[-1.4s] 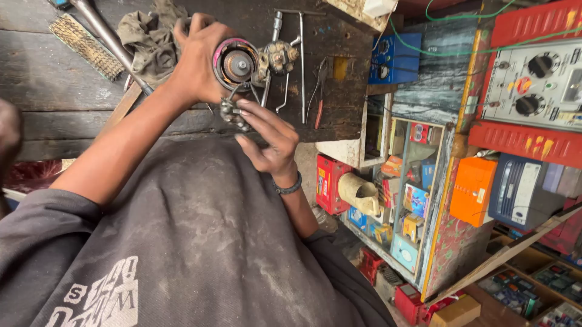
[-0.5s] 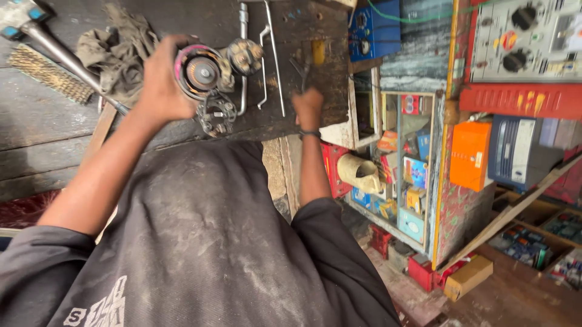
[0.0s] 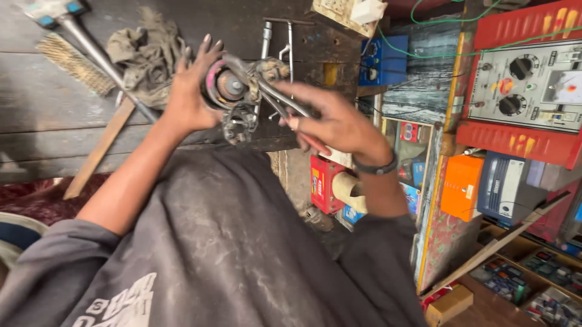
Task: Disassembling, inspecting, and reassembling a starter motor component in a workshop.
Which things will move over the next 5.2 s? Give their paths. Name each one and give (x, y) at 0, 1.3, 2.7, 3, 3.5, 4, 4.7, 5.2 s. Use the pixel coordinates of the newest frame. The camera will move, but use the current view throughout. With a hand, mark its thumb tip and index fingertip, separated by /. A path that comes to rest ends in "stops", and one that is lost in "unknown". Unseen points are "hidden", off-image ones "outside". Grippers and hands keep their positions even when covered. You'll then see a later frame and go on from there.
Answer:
starter motor: (233, 86) (245, 85) (221, 86) (217, 82) (206, 84) (206, 82) (240, 107) (205, 74)
red-handled pliers: (289, 109) (274, 75) (322, 112) (309, 102) stops
left hand: (235, 109)/(219, 55) (232, 112)/(226, 60) (223, 93)/(218, 69) (230, 112)/(217, 63) (238, 115)/(202, 50) (224, 107)/(206, 58) (240, 121)/(237, 75) (228, 91)/(191, 46)
right hand: (293, 123)/(273, 87) (291, 81)/(265, 48) (300, 131)/(310, 120) (238, 113)/(245, 99) (226, 101)/(232, 101) (230, 98)/(234, 97) (248, 123)/(253, 113) (225, 96)/(229, 87)

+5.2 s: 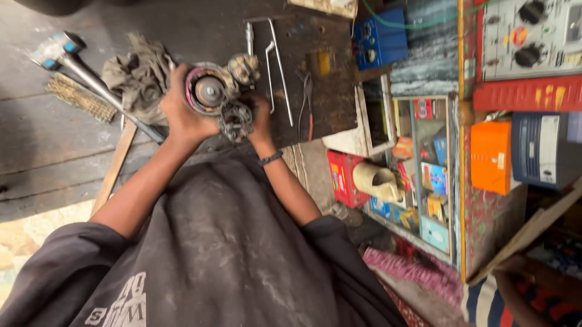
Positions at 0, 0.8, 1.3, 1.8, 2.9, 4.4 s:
starter motor: (213, 91) (212, 94) (221, 95) (223, 99) (224, 99) (241, 80)
hammer with blue-marked head: (93, 82) (93, 82) (93, 82) (93, 82) (93, 82) (112, 85)
left hand: (235, 104)/(197, 67) (224, 98)/(190, 68) (225, 107)/(200, 65) (226, 120)/(219, 76) (224, 123)/(222, 74) (232, 108)/(216, 66)
right hand: (235, 108)/(238, 99) (237, 108)/(236, 103) (230, 123)/(244, 96) (228, 119)/(242, 99) (220, 121)/(231, 111) (150, 138)/(152, 131)

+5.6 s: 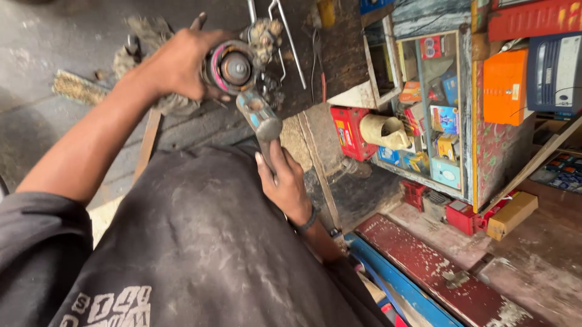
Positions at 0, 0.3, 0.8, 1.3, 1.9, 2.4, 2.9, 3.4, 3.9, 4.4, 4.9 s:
starter motor: (236, 67) (237, 68) (237, 66) (240, 69) (233, 69) (241, 62) (244, 67) (240, 60) (227, 60) (225, 66) (230, 64)
hammer with blue-marked head: (266, 136) (260, 134) (259, 135) (258, 145) (218, 44) (204, 39) (220, 54) (213, 46) (202, 37) (179, 49) (182, 54)
left hand: (223, 99)/(239, 37) (217, 103)/(236, 38) (222, 96)/(241, 39) (225, 104)/(236, 46) (236, 99)/(219, 41) (239, 97)/(220, 33) (240, 99)/(228, 41) (249, 94)/(236, 31) (234, 83)/(228, 34) (234, 91)/(226, 35) (238, 92)/(226, 33)
right hand: (258, 156)/(271, 133) (256, 155)/(265, 132) (257, 159)/(268, 130) (256, 164)/(271, 134) (244, 98)/(260, 35) (246, 101)/(254, 35) (248, 102)/(258, 45) (238, 96)/(253, 40) (229, 96)/(237, 36) (221, 103)/(225, 45) (229, 106)/(227, 43)

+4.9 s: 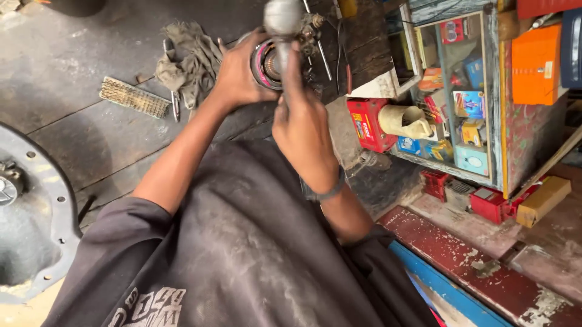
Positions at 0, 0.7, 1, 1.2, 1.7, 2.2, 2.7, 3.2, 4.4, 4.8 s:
starter motor: (272, 64) (267, 68) (275, 66) (289, 67) (296, 71) (302, 75) (294, 79) (294, 78) (291, 77) (281, 70)
hammer with blue-marked head: (285, 53) (367, 124) (368, 112) (373, 114) (344, 112) (330, 108) (341, 125) (310, 118) (331, 127) (334, 127)
left hand: (279, 90)/(269, 34) (261, 96)/(267, 44) (277, 105)/(253, 23) (306, 97)/(324, 80) (293, 68)/(269, 56) (311, 92)/(299, 69) (290, 86)/(277, 61) (294, 82)/(278, 56) (296, 96)/(267, 50) (294, 92)/(269, 44)
right hand: (287, 102)/(298, 42) (342, 131)/(346, 133) (361, 111)/(356, 121) (364, 108)/(361, 115) (334, 117)/(336, 108) (322, 121)/(324, 110) (326, 132)/(327, 125) (318, 128)/(322, 117) (332, 134)/(338, 128) (327, 143)/(330, 138)

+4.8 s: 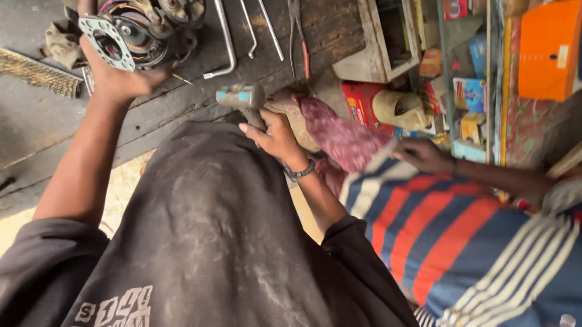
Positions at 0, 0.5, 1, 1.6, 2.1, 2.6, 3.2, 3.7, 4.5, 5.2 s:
starter motor: (138, 33) (133, 21) (124, 11) (132, 18) (138, 24) (138, 23) (140, 28) (140, 27) (137, 18) (130, 13)
hammer with blue-marked head: (249, 107) (229, 115) (171, 110) (136, 103) (140, 104) (140, 103) (144, 103) (137, 108) (144, 106) (144, 106)
left hand: (171, 63)/outside (163, 57)/outside (162, 56)/outside (150, 60)/outside (157, 63)/(125, 3) (162, 57)/(119, 7) (162, 64)/(131, 15) (164, 61)/(132, 14) (164, 59)/(129, 7) (163, 63)/(134, 14)
right hand: (239, 128)/(247, 122) (223, 131)/(232, 114) (167, 114)/(138, 97) (161, 98)/(140, 86) (151, 105)/(144, 85) (148, 108)/(143, 89) (150, 110)/(146, 90) (153, 79)/(165, 61) (150, 67)/(161, 48) (151, 70)/(168, 44)

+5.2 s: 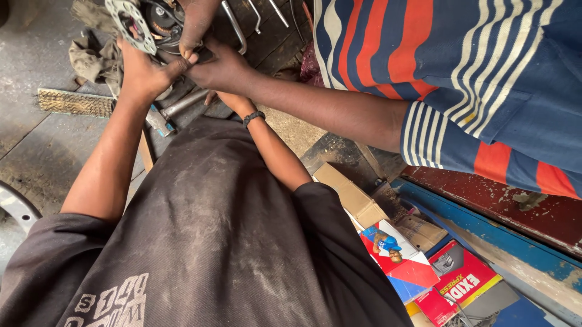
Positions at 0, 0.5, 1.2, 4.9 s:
starter motor: (158, 20) (168, 28) (174, 26) (207, 33)
left hand: (192, 60)/(162, 21) (193, 67)/(150, 13) (196, 64)/(158, 10) unknown
right hand: (183, 70)/(192, 45) (190, 72)/(191, 48) (185, 70)/(184, 42) (266, 106)/(252, 93)

